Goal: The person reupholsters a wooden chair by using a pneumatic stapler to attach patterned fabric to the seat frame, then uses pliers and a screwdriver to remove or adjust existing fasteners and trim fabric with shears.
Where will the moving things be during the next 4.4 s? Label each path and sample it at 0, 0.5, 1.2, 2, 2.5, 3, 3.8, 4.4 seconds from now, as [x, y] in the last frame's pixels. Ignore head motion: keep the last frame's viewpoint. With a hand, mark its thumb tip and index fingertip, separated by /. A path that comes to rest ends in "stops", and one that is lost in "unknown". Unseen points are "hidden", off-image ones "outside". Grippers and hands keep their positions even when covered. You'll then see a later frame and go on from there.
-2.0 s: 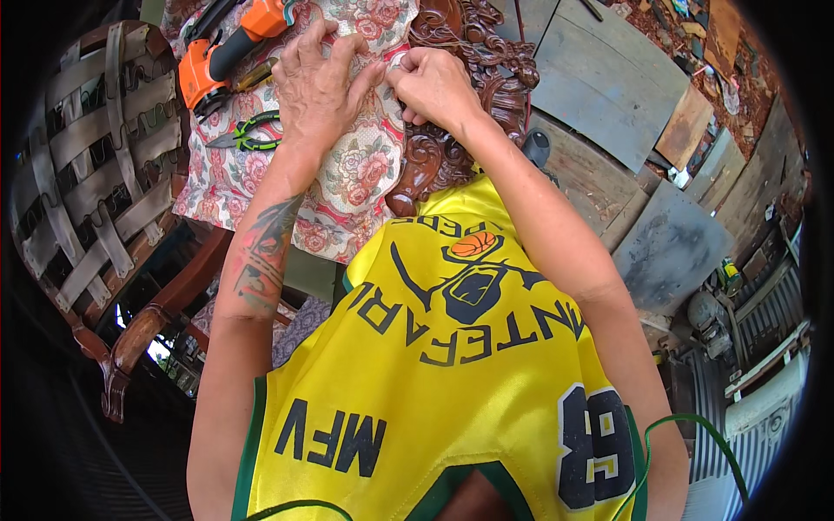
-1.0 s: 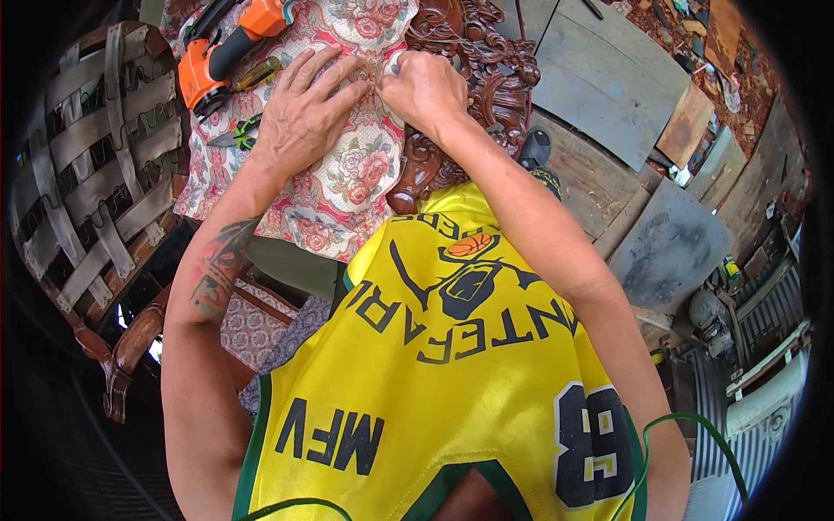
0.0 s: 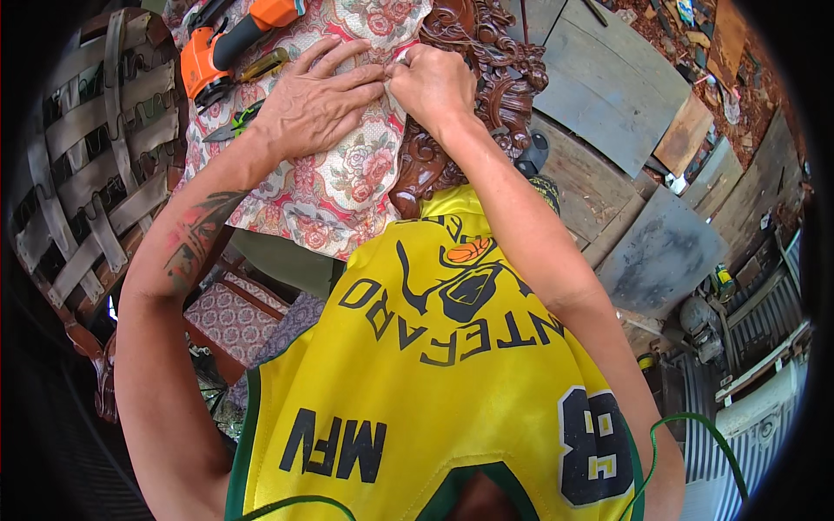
red and cream floral fabric: [319, 163] [323, 161] [325, 159] [279, 151] [317, 170] stops
left hand: [354, 110]/[382, 84] [357, 109]/[382, 88] [361, 110]/[382, 64] [385, 124]/[384, 97] [361, 114]/[383, 85] [359, 107]/[384, 82] [355, 109]/[381, 85] [364, 117]/[380, 98]
right hand: [397, 68]/[406, 69] [400, 75]/[415, 76] [402, 70]/[414, 70] [399, 67]/[416, 69] [408, 60]/[417, 62] [410, 30]/[421, 51] [404, 86]/[412, 96] [407, 86]/[412, 92]

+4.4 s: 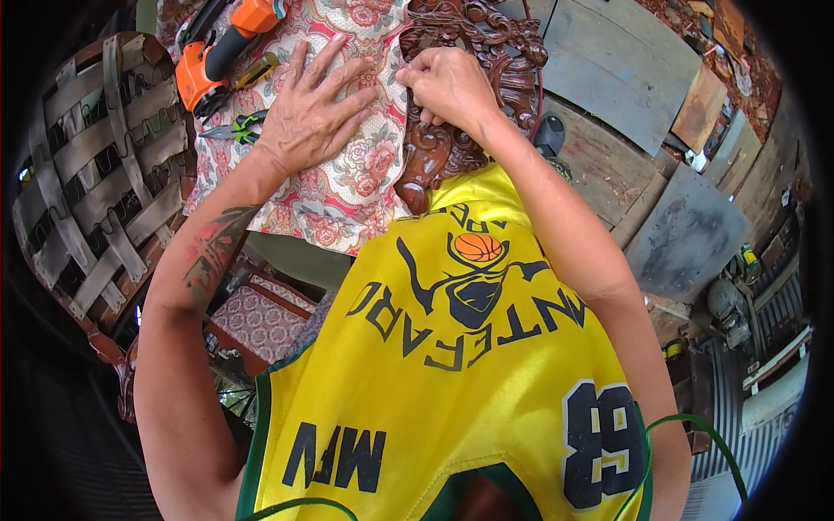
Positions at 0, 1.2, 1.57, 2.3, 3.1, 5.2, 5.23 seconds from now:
green and black long-nose pliers: [240, 130] [240, 130] [240, 130] [240, 130] [291, 156] hidden hidden
red and cream floral fabric: [326, 167] [326, 166] [326, 165] [327, 126] stops
right hand: [402, 75]/[410, 81] [401, 77]/[411, 85] [400, 77]/[411, 86] outside [472, 161]/[484, 130] [258, 139]/[250, 130] [250, 141]/[242, 133]

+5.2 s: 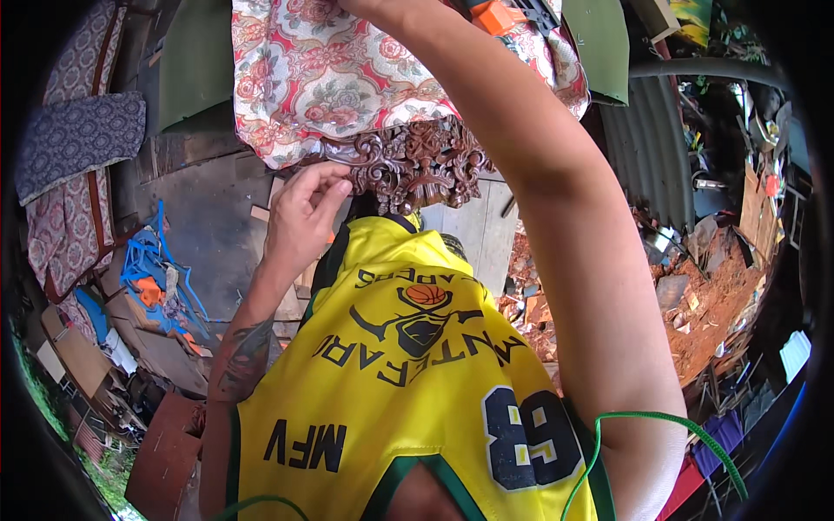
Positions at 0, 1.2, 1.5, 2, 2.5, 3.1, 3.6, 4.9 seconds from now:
screwdriver with amber handle: hidden [376, 20] [401, 37] [445, 72] [420, 173] [410, 160] [409, 154] [407, 166]
left hand: [345, 186]/[344, 174] [350, 6]/outside [337, 6]/outside [314, 21]/[306, 2] [399, 111]/[414, 126] [412, 119]/[419, 131] [410, 123]/[417, 127] [404, 125]/[409, 129]
right hand: outside [389, 15]/outside [398, 26]/[416, 7] [454, 84]/[454, 83] [422, 200]/[429, 190] [411, 196]/[416, 172] [407, 194]/[413, 171] [412, 192]/[402, 176]

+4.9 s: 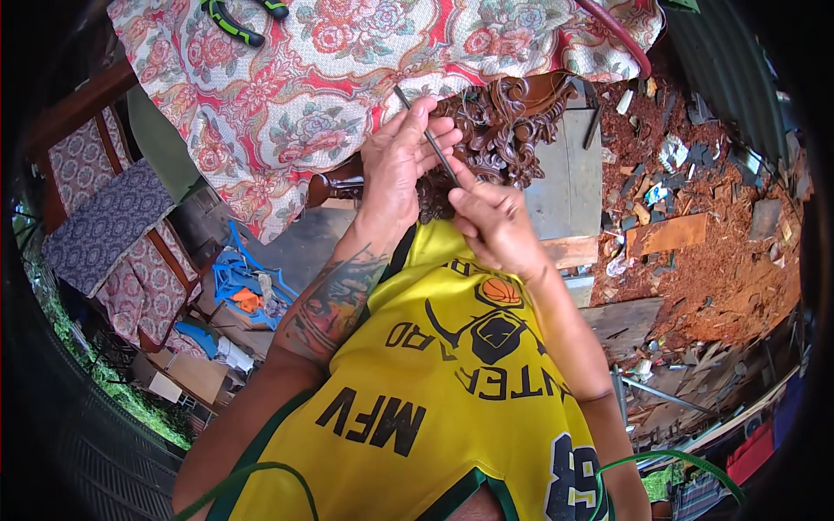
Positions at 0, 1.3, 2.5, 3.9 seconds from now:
green and black long-nose pliers: [235, 13] [235, 13] [235, 13] [474, 150]
screwdriver with amber handle: [443, 159] [448, 175] [447, 158] outside
left hand: [418, 109]/[432, 105] [422, 107]/[430, 106] [416, 104]/[432, 107] outside
right hand: [456, 194]/[442, 168] [471, 177]/[433, 164] [459, 184]/[467, 169] [468, 190]/[462, 179]

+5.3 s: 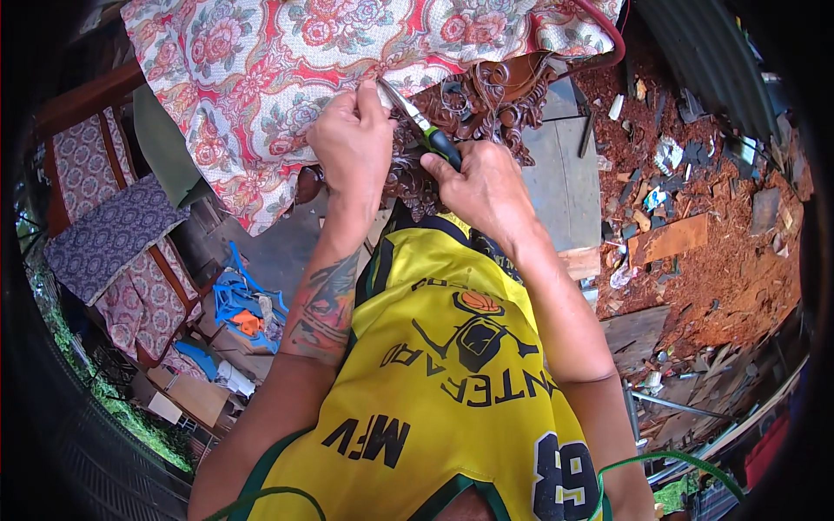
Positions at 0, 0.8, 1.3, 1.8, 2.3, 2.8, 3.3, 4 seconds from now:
green and black long-nose pliers: [427, 130] [421, 144] [424, 132] [439, 136] [428, 142] [442, 151] [459, 171] [435, 144]
red and cream floral fabric: [326, 65] [317, 70] [319, 68] [319, 68] [321, 73] [324, 74] [325, 74] [352, 58]
left hand: [373, 89]/[377, 98] [377, 84]/[383, 100] [420, 96]/[420, 122] [415, 99]/[428, 109] [373, 96]/[389, 112] [374, 96]/[396, 106] [392, 102]/[377, 79] [379, 83]/[349, 51]
right hand: [430, 163]/[456, 181] [408, 157]/[413, 184] [448, 168]/[458, 163] [449, 150]/[443, 166] [421, 173]/[425, 182] [445, 189]/[463, 190] [457, 205]/[465, 203] [428, 170]/[438, 181]

